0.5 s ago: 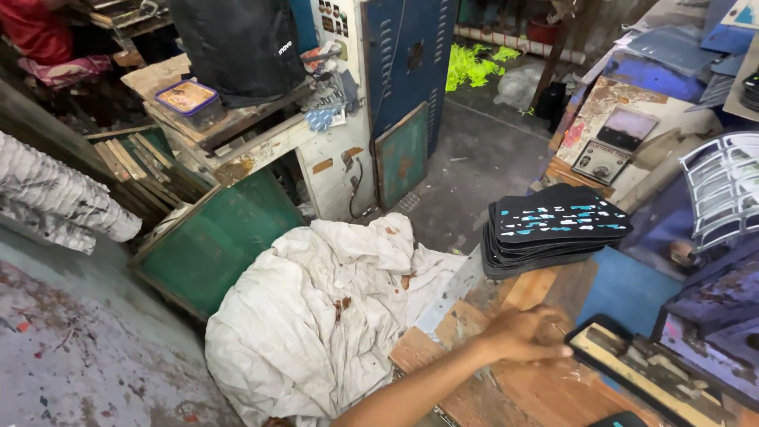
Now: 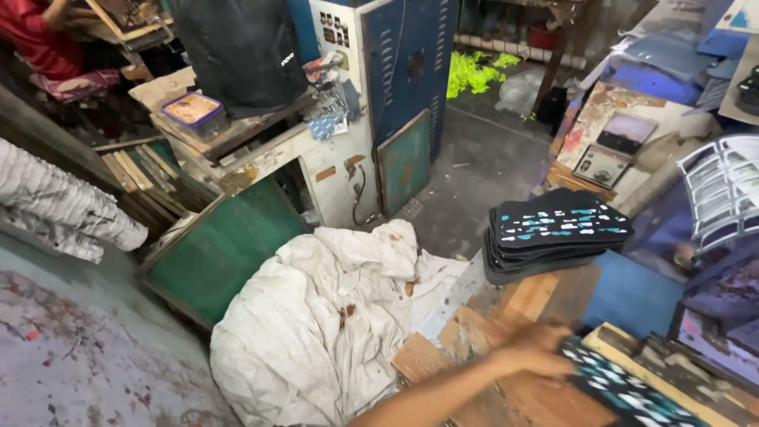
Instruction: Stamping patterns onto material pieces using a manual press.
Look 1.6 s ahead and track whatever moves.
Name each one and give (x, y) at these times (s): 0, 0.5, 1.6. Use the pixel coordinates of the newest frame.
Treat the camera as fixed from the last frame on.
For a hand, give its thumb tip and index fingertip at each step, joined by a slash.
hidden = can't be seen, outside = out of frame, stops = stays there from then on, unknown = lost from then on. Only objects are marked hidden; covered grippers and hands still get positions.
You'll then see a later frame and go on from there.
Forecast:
black patterned material piece: (626, 389) (486, 375) (478, 372)
black patterned material piece: outside outside (642, 382)
left hand: (562, 365)/(565, 347) (449, 351)/(446, 346) (445, 359)/(450, 350)

